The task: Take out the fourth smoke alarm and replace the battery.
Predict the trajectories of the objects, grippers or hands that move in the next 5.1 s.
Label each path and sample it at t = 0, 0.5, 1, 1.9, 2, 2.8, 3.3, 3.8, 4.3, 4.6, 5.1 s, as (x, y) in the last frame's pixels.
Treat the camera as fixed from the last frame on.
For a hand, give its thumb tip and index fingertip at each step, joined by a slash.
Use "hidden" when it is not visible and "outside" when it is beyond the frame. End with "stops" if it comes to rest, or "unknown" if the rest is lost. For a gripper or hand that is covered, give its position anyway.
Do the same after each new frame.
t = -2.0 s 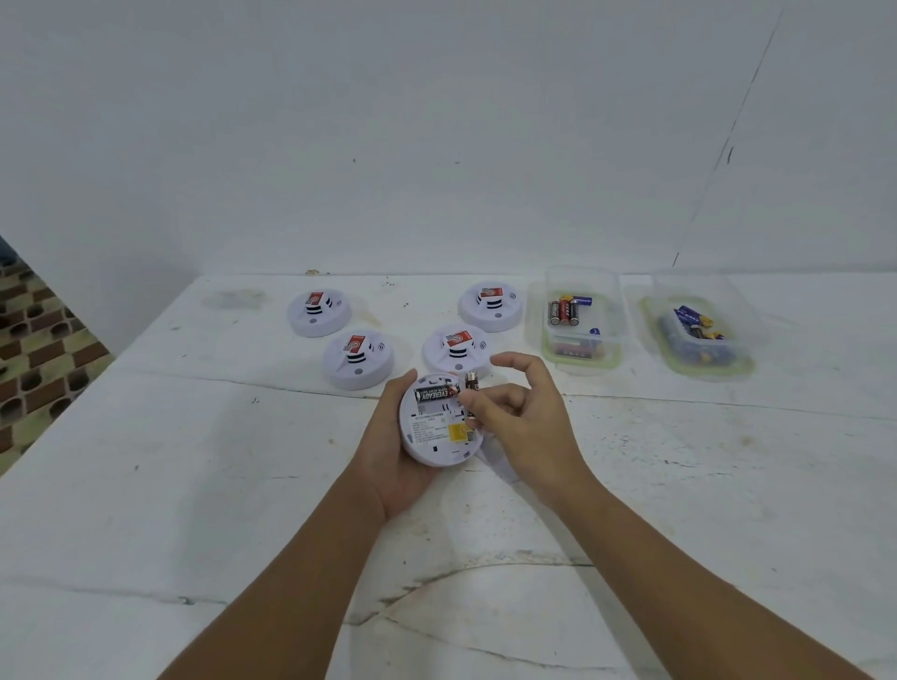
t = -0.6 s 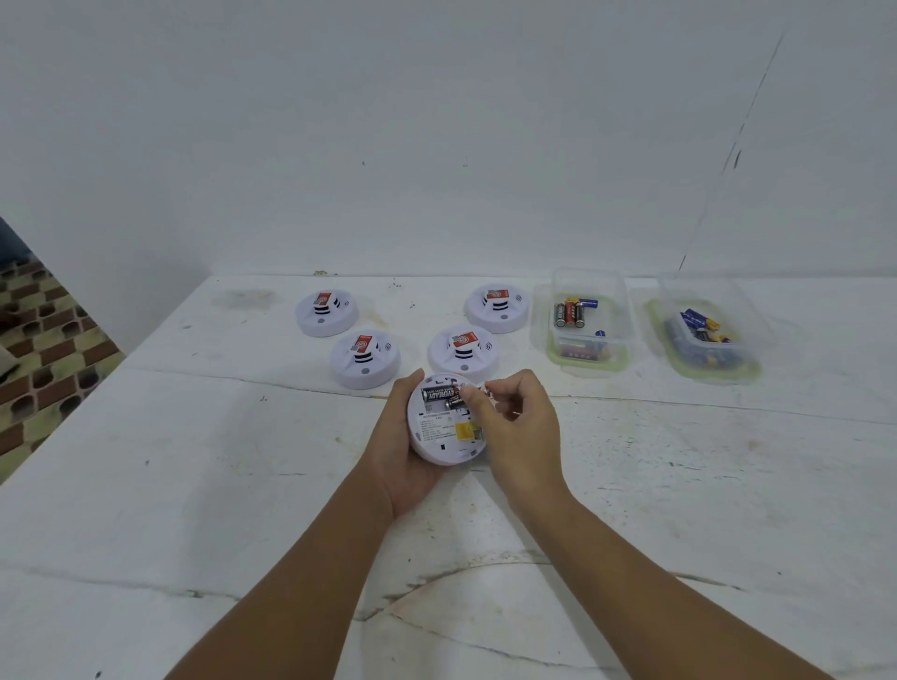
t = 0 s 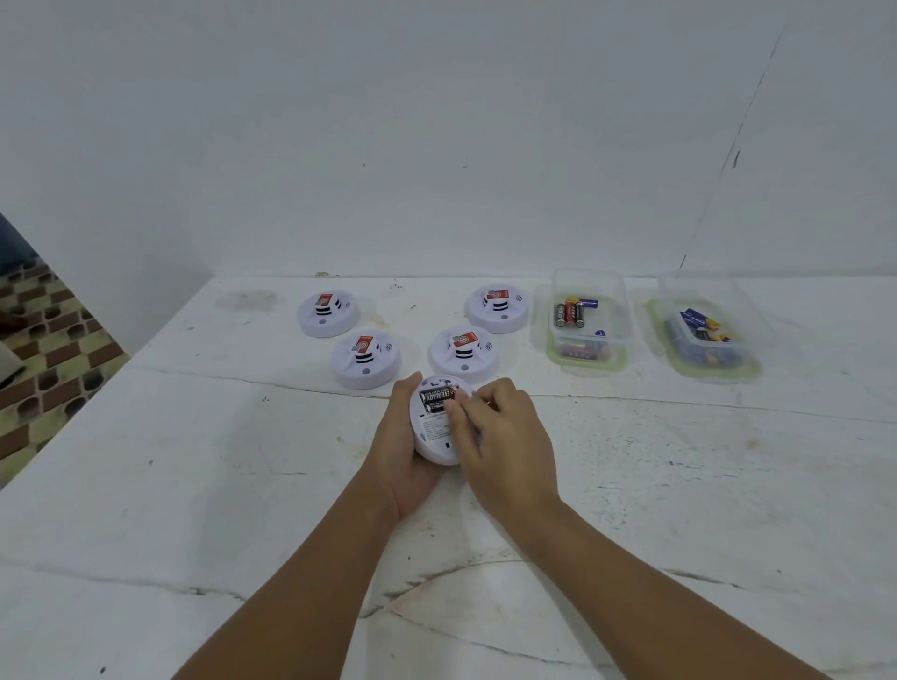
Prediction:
white round smoke alarm: (446, 419) (445, 416) (437, 413) (431, 410) (430, 411) (433, 407) (442, 408) (445, 410) (441, 413) (439, 407) (426, 406)
white plastic mounting plate: hidden (508, 422) (496, 431) (450, 406) (448, 406) (449, 405) (461, 406) (462, 409) (459, 412) (460, 407) (447, 403)
left hand: (426, 380)/(467, 393) (415, 373)/(455, 380) (409, 370)/(447, 374) (414, 350)/(462, 358) (415, 350)/(463, 360) (425, 349)/(469, 359) (446, 350)/(480, 361) (447, 351)/(480, 362) (444, 349)/(475, 367) (435, 347)/(469, 359) (418, 348)/(445, 361)
right hand: (457, 399)/(461, 406) (485, 429)/(509, 397) (481, 459)/(513, 425) (432, 414)/(459, 377) (432, 418)/(456, 376) (433, 415)/(456, 375) (448, 395)/(470, 368) (452, 394)/(471, 371) (446, 401)/(464, 374) (450, 391)/(467, 370) (430, 408)/(456, 382)

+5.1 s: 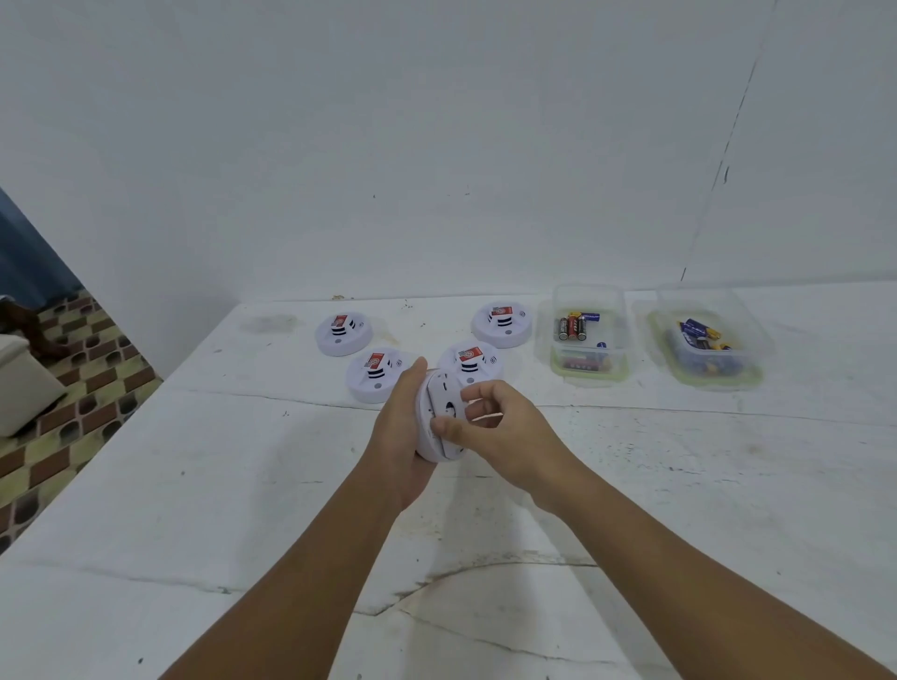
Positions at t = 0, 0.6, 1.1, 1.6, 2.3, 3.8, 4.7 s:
white round smoke alarm: (432, 416) (432, 416) (434, 411) (435, 407) (438, 408) (420, 406) (470, 414)
white plastic mounting plate: (448, 412) (450, 412) (467, 399) (452, 406) (455, 403) (434, 405) hidden
left hand: (423, 362)/(449, 374) (428, 366)/(453, 373) (418, 359)/(451, 370) (417, 356)/(459, 366) (424, 355)/(467, 365) (418, 359)/(447, 376) (439, 390)/(447, 397)
right hand: (434, 416)/(459, 393) (432, 427)/(456, 386) (477, 379)/(475, 360) (457, 384)/(464, 358) (466, 375)/(468, 354) (423, 402)/(444, 383) (497, 404)/(482, 389)

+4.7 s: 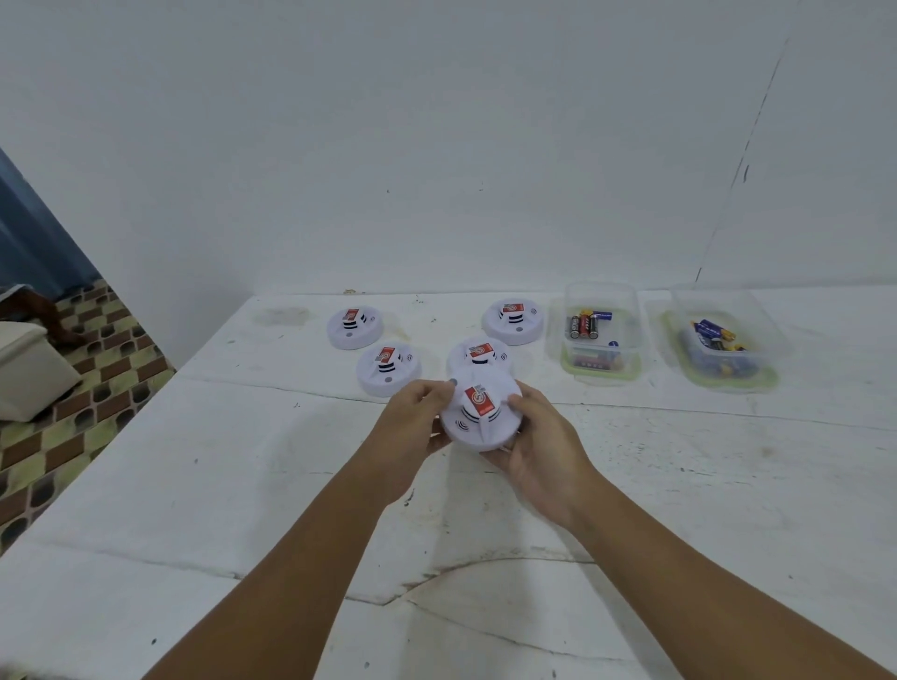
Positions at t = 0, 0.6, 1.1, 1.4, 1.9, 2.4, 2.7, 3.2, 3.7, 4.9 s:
left hand: (449, 385)/(458, 392) (462, 391)/(473, 405) (455, 397)/(460, 395) (451, 411)/(456, 412) (449, 411)/(464, 400) stops
right hand: (507, 400)/(493, 385) (497, 384)/(494, 352) (488, 415)/(491, 377) (484, 445)/(492, 379) (488, 450)/(494, 387) (490, 449)/(497, 378) (489, 448)/(498, 375) (490, 451)/(494, 379) (486, 452)/(496, 377) (486, 453)/(488, 381)

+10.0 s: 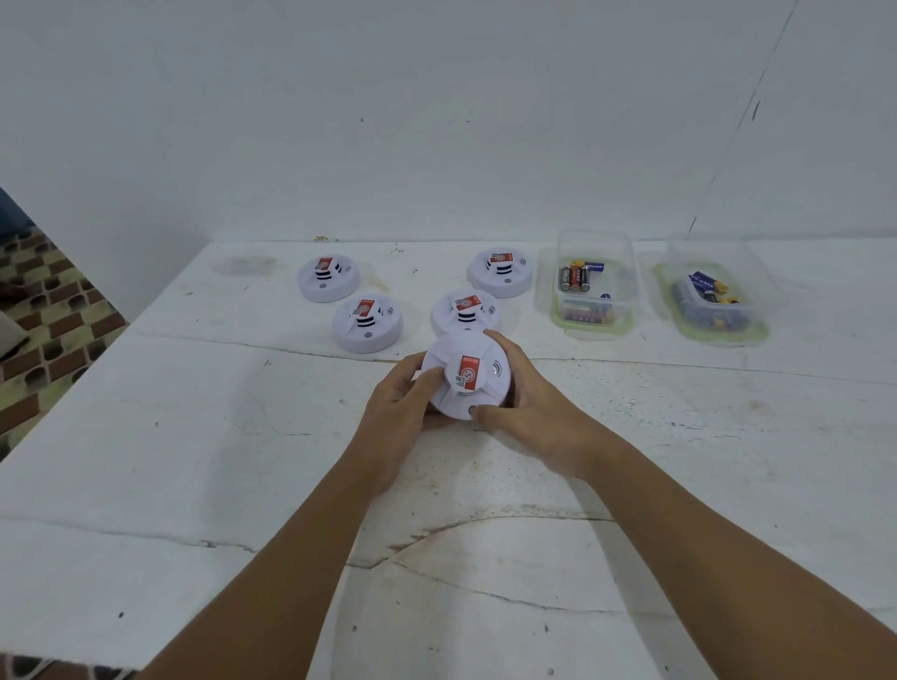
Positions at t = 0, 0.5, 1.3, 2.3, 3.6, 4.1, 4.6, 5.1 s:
white round smoke alarm: (467, 374) (467, 374) (465, 367) (414, 380) (396, 390) stops
white plastic mounting plate: hidden hidden hidden (422, 369) hidden (436, 422) stops
left hand: (440, 369)/(454, 357) (442, 369)/(456, 355) (436, 365)/(450, 353) (420, 332)/(444, 337) (375, 337)/(428, 367) (378, 344)/(430, 379) (381, 346)/(431, 380) (376, 344)/(426, 374)
right hand: (473, 415)/(477, 335) (473, 414)/(478, 334) (474, 400)/(479, 353) (416, 384)/(439, 362) (432, 391)/(422, 361) (429, 403)/(427, 371) (435, 413)/(424, 376) (427, 403)/(416, 367)

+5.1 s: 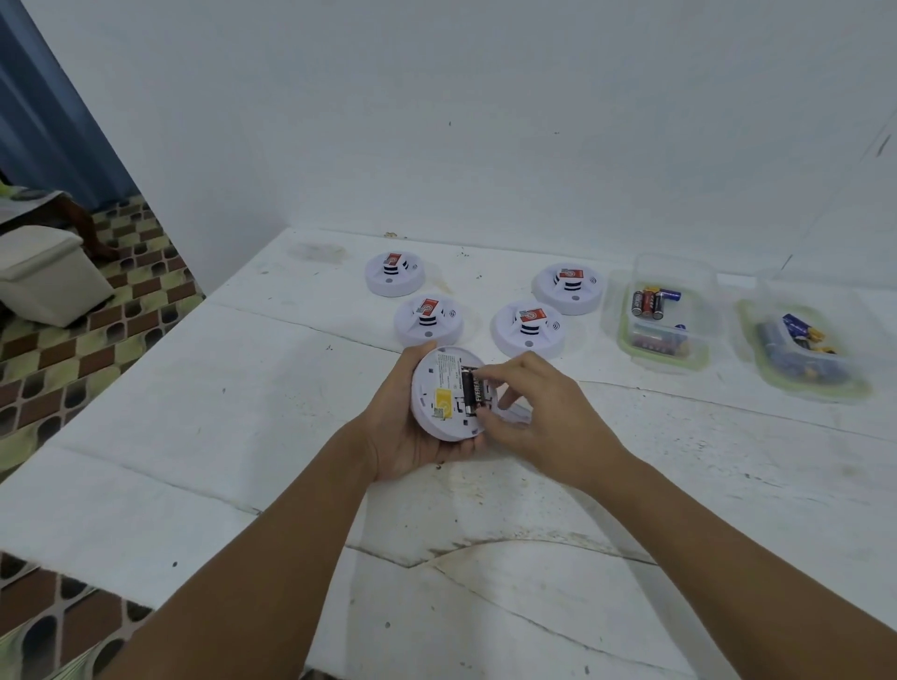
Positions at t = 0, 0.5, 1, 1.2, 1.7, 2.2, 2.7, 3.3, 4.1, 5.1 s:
white plastic mounting plate: (517, 418) (517, 418) (517, 418) (517, 418) (517, 418) (517, 418) (517, 418) (514, 420) (512, 423) (466, 405)
black AA battery: (482, 390) (481, 384) (507, 372) (505, 374) (505, 370) (509, 366) (495, 363) (483, 382) (471, 382) hidden
right hand: (482, 411)/(476, 372) (477, 397)/(483, 382) (514, 378)/(506, 355) (511, 381)/(503, 358) (513, 371)/(507, 357) (510, 364)/(518, 352) (503, 365)/(492, 337) (479, 380)/(481, 359) (491, 435)/(513, 401) (446, 427)/(452, 361)

